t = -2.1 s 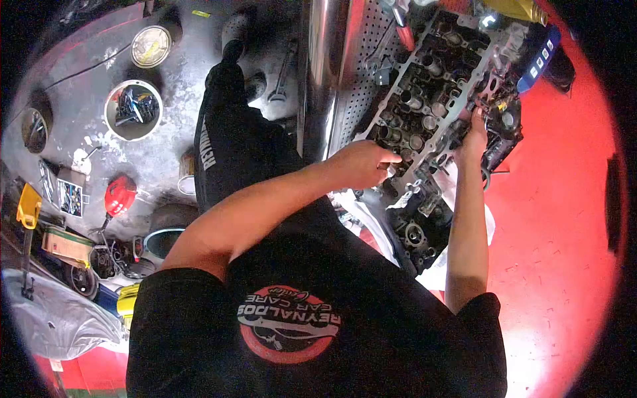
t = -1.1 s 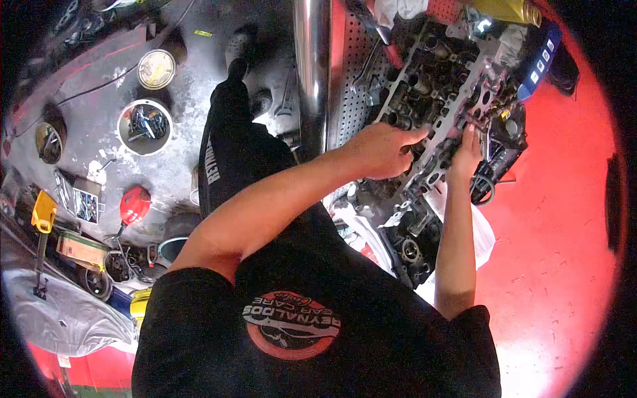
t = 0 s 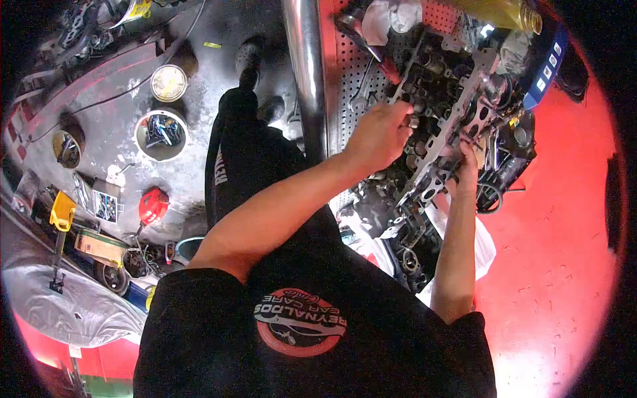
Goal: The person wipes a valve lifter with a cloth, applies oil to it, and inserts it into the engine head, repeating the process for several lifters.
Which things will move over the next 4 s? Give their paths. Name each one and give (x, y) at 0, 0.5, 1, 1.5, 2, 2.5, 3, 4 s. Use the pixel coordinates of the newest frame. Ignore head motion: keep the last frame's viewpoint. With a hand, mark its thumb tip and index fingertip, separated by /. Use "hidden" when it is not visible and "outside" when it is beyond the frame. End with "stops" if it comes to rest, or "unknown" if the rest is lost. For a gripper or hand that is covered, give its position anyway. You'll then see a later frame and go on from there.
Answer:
metal engine cylinder head: (442, 124) (441, 126) (442, 126) (441, 125) (441, 125) (442, 130) (440, 134) (427, 135)
left hand: (409, 130)/(407, 111) (428, 138)/(433, 120) (426, 136)/(434, 119) (427, 138)/(435, 119) (428, 135)/(435, 117) (420, 140)/(429, 125) (421, 142)/(430, 132) (419, 143)/(428, 127)

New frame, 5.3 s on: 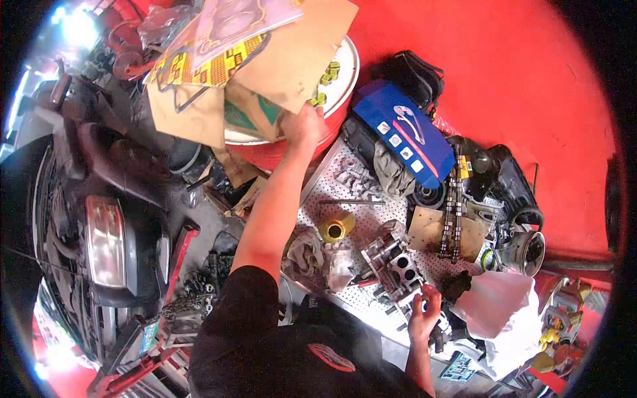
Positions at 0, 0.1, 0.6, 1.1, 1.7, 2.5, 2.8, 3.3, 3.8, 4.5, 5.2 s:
metal valve lifter: hidden hidden hidden (325, 73) (395, 187) outside outside outside outside hidden hidden
yellow lifter wrapper: hidden hidden hidden (325, 70) (391, 189) outside outside outside outside hidden hidden
open cardboard box: (254, 85) (254, 79) (257, 78) (255, 79) (241, 99) stops
left hand: (317, 109)/(308, 102) (320, 102)/(313, 98) (334, 86)/(327, 71) (330, 86)/(328, 74) (391, 197)/(389, 180) outside outside outside outside outside outside
right hand: (418, 298)/(423, 289) (420, 297)/(426, 290) (429, 285)/(432, 280) (432, 275)/(433, 271) (417, 247)/(415, 234) outside outside outside outside outside outside

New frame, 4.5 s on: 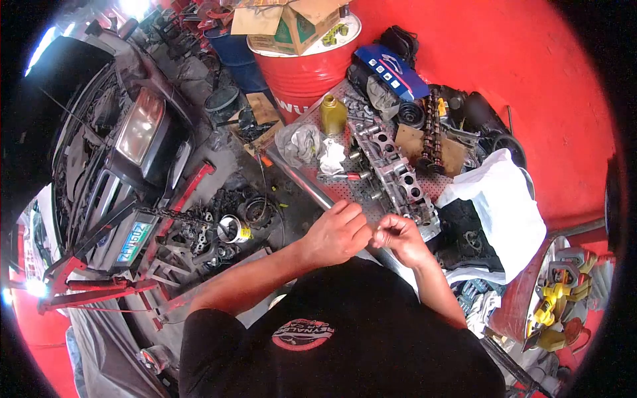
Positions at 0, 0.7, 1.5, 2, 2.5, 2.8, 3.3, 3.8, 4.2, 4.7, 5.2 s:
metal valve lifter: hidden hidden (390, 207) (405, 186) (397, 197) (395, 195) (381, 205) (388, 200) (363, 179) (329, 131) (331, 112)
yellow lifter wrapper: hidden hidden (388, 207) (399, 186) (395, 201) (390, 207) (376, 200) (332, 156) (231, 186) hidden hidden
left hand: (362, 241)/(358, 235) (375, 235)/(380, 227) (378, 220)/(378, 217) (387, 210)/(392, 175) (380, 217)/(386, 206) (373, 220)/(379, 211) (363, 190)/(366, 189) (319, 159)/(317, 153) (237, 199)/(231, 195) (235, 175)/(231, 172) (304, 127)/(308, 122)
right hand: (376, 234)/(377, 233) (378, 238)/(378, 234) (400, 202)/(399, 205) (418, 182)/(409, 183) (411, 188)/(405, 190) (408, 188)/(397, 192) (389, 196)/(377, 194) (403, 192)/(389, 189) (375, 169)/(362, 169) (332, 131)/(330, 125) (339, 105)/(333, 109)

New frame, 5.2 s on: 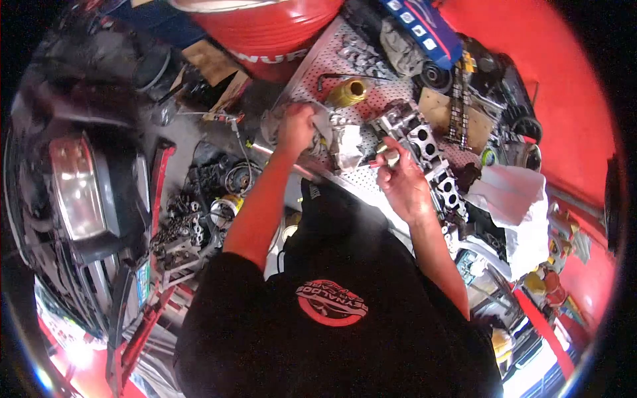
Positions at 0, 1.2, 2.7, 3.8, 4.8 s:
grey cloth rag: (299, 124) (303, 125) (299, 138) (327, 140) (325, 143)
left hand: (309, 120)/(313, 111) (361, 136)/(363, 127) (310, 194)/(322, 177) (364, 180)/(372, 154) (367, 169)/(377, 150)
right hand: (409, 153)/(389, 142) (373, 141)/(355, 134) (400, 149)/(379, 145) (377, 135)/(357, 136) (380, 132)/(363, 134)

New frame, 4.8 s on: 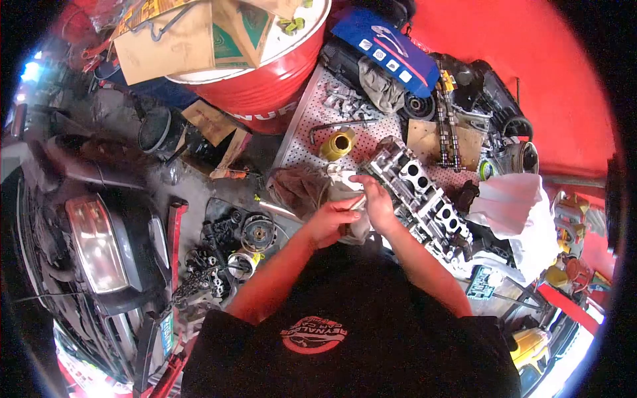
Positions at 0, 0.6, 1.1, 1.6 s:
metal valve lifter: hidden (380, 191) (378, 204) (382, 248)
grey cloth rag: (320, 199) (334, 199) (328, 195) (317, 203)
left hand: (360, 218)/(368, 197) (330, 183)/(337, 172) (347, 193)/(350, 178) (379, 258)/(379, 243)
right hand: (368, 180)/(354, 184) (381, 172)/(363, 176) (388, 190)/(369, 194) (384, 233)/(373, 240)

